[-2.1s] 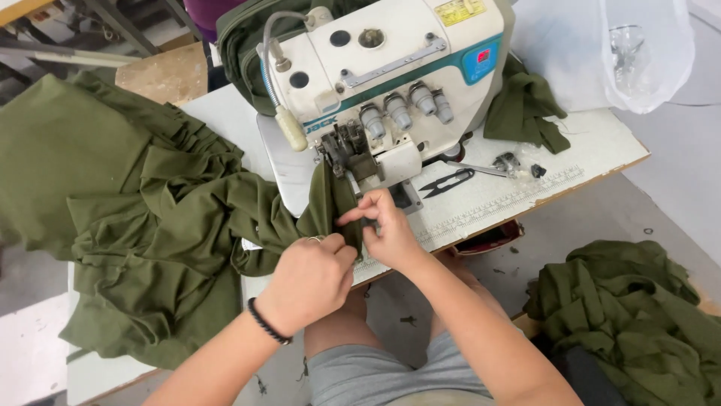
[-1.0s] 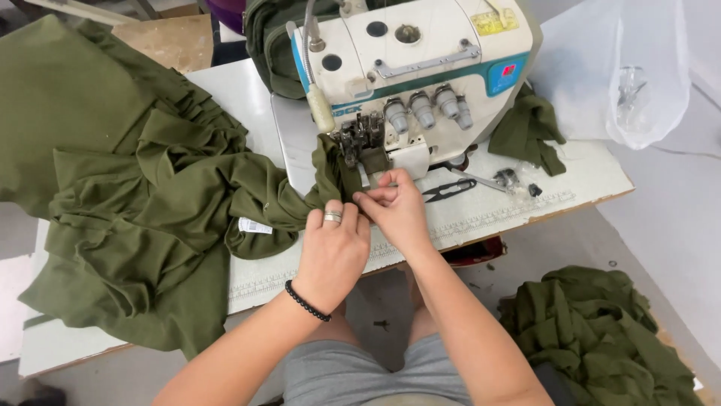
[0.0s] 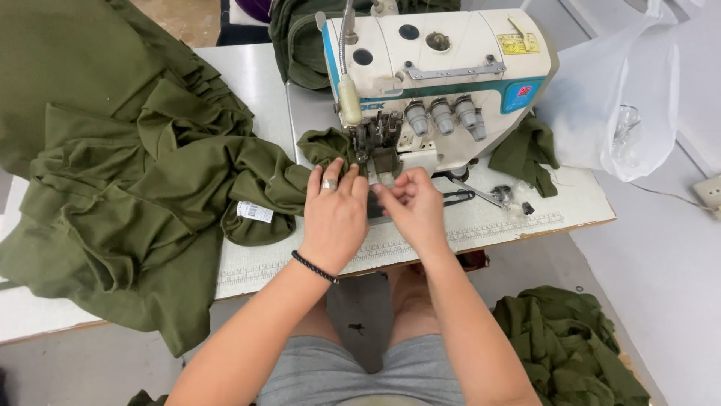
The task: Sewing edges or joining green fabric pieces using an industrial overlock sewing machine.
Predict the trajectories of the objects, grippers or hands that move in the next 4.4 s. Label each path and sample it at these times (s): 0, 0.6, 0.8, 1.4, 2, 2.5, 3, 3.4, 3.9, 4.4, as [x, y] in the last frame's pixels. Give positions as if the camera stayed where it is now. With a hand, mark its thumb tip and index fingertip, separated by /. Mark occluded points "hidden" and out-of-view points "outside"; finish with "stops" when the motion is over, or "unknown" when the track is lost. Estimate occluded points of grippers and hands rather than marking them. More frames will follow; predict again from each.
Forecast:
olive green shirt with white care label: [175, 209] [152, 219] [150, 213] [214, 195] [214, 195] [170, 222] [136, 234] [85, 268] [117, 256] [134, 238]
black thread snips: [456, 197] [442, 196] [372, 172] [420, 214] [430, 206] [433, 214] [436, 225] stops
left hand: [361, 190]/[359, 188] [326, 165]/[323, 161] [319, 175]/[317, 176] [351, 268]/[351, 263] [385, 249]/[365, 214] [271, 229]/[252, 198] [252, 264]/[257, 249] [245, 301]/[219, 313] [252, 274]/[260, 265] [267, 258]/[279, 267]
right hand: [380, 187]/[397, 185] [436, 205]/[436, 196] [377, 181]/[379, 164] [406, 211]/[415, 197] [425, 206]/[428, 201] [407, 219]/[407, 209] [272, 328]/[271, 321] [269, 279]/[268, 241] [302, 284]/[302, 269] [341, 249]/[329, 255]

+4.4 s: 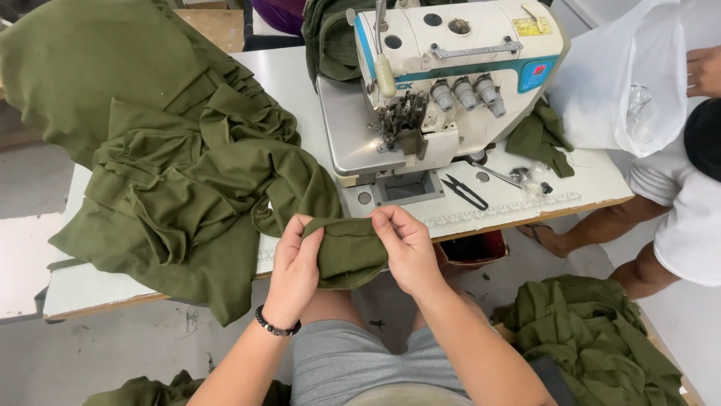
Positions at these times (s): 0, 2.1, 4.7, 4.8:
olive green shirt with white care label: [208, 197] [285, 219] hidden hidden
right hand: [380, 215]/[368, 222] [498, 215]/[513, 197] [526, 181]/[526, 182] [520, 177]/[523, 176]

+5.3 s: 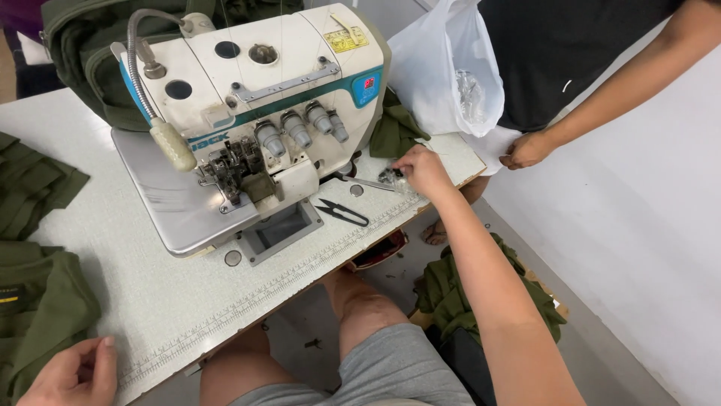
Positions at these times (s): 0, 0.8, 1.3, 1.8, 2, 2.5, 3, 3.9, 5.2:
metal tweezers: [370, 183] [355, 188] [351, 193] [371, 167] [372, 173] [373, 170] [381, 167] [385, 169] [385, 174]
olive green shirt with black and yellow neck label: [39, 310] [39, 310] [39, 310] [39, 310] [39, 310] [39, 310] outside [14, 348] [6, 358]
olive green sleeve piece: hidden hidden hidden hidden hidden hidden outside outside [50, 339]
left hand: [107, 341]/[102, 343] [107, 339]/[103, 339] [110, 338]/[105, 336] [102, 331]/[96, 330] [112, 332]/[103, 328] [98, 325]/[41, 312] [105, 319]/[51, 311] outside [35, 370]/[49, 352]
right hand: [403, 167]/[391, 166] [363, 191]/[367, 186] [362, 199]/[355, 188] [391, 170]/[380, 171] [384, 173]/[376, 167] [380, 177]/[380, 164] [391, 171]/[399, 162] [399, 164]/[406, 157] [160, 323]/[159, 289]

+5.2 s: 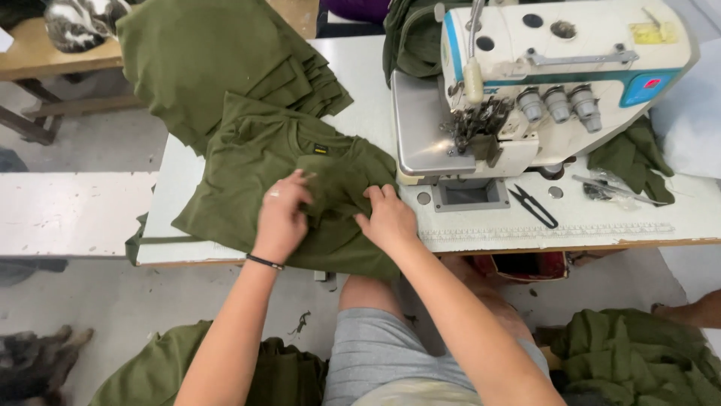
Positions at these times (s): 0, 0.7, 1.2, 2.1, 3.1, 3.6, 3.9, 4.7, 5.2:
olive green shirt with black and yellow neck label: [287, 192] [278, 185] [288, 187] [282, 230] [327, 269] [361, 373] [290, 292] [354, 189] [371, 197]
olive green sleeve piece: [332, 186] [355, 203] [557, 196] [567, 203] stops
left hand: [295, 207]/[307, 200] [272, 204]/[275, 188] [302, 178]/[296, 174] [343, 332]/[338, 314] [372, 224]/[377, 223] unknown
right hand: [360, 219]/[368, 197] [358, 211]/[364, 186] [568, 182]/[582, 170] [345, 309]/[342, 287] [447, 176]/[460, 175] outside [482, 316]/[467, 307] [434, 242]/[426, 231] [573, 209]/[586, 205]

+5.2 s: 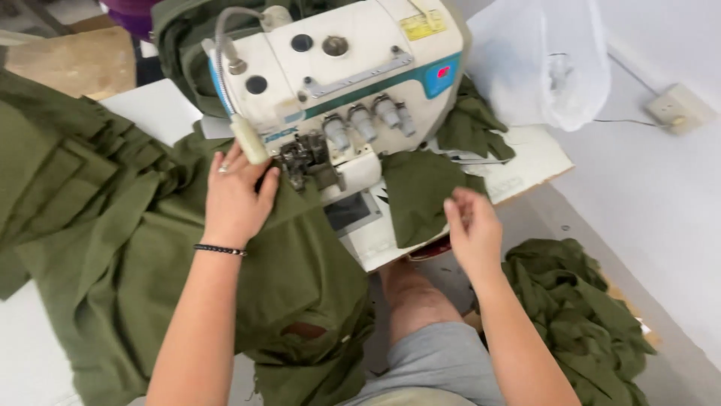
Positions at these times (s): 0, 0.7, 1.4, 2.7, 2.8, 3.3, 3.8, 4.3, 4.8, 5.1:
olive green shirt with black and yellow neck label: [231, 276] [192, 293] stops
olive green sleeve piece: [426, 194] [404, 204] [411, 199] [353, 327] [348, 339] [270, 351] [295, 263] [296, 256] [281, 255] [281, 243]
olive green sleeve piece: hidden hidden hidden hidden hidden hidden hidden hidden [291, 299] [311, 344]
left hand: [274, 168]/[269, 156] [335, 236]/[329, 220] [364, 249]/[359, 237] [394, 291]/[381, 279] [382, 313]/[362, 288] [238, 256]/[226, 243] [289, 187]/[284, 178] [283, 181]/[285, 173] [280, 185]/[281, 173] [283, 182]/[278, 173]
right hand: [440, 203]/[450, 193] [358, 245]/[352, 219] [479, 145]/[487, 129] [383, 275]/[372, 222] [370, 291]/[359, 247] [320, 344]/[323, 316] [323, 261]/[335, 239] [336, 247]/[342, 240] [313, 289]/[303, 289] [366, 295]/[368, 279]

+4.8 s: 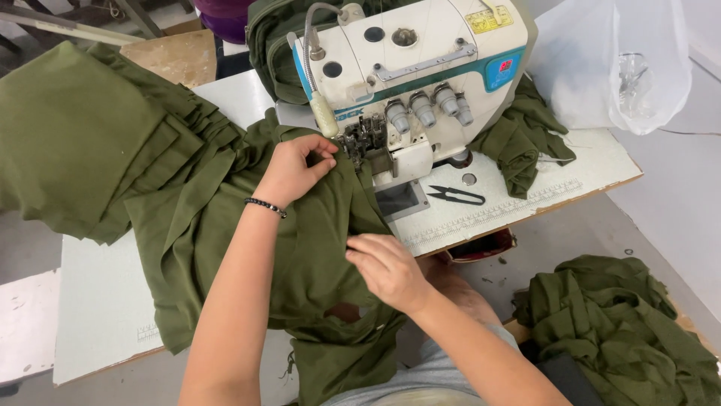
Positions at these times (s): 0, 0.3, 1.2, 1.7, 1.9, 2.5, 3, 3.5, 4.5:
olive green sleeve piece: [327, 226] [327, 218] [341, 241] [344, 246] [344, 253] [354, 257] [323, 312] [296, 240] [336, 227]
olive green sleeve piece: [332, 265] [347, 308] [477, 169] stops
left hand: [332, 164]/[334, 153] [334, 162]/[331, 153] [331, 228]/[333, 231] [329, 248]/[333, 248] [352, 282]/[357, 282] [390, 292]/[389, 294] [283, 283]/[278, 277] [250, 298]/[260, 266] [309, 153]/[302, 146]
right hand: [353, 258]/[344, 256] [401, 270]/[405, 256] [371, 227]/[385, 199] [380, 223]/[381, 203] [383, 219]/[383, 201] [385, 219]/[385, 202] [355, 336]/[352, 299] [396, 202]/[355, 185] [366, 247]/[359, 210]

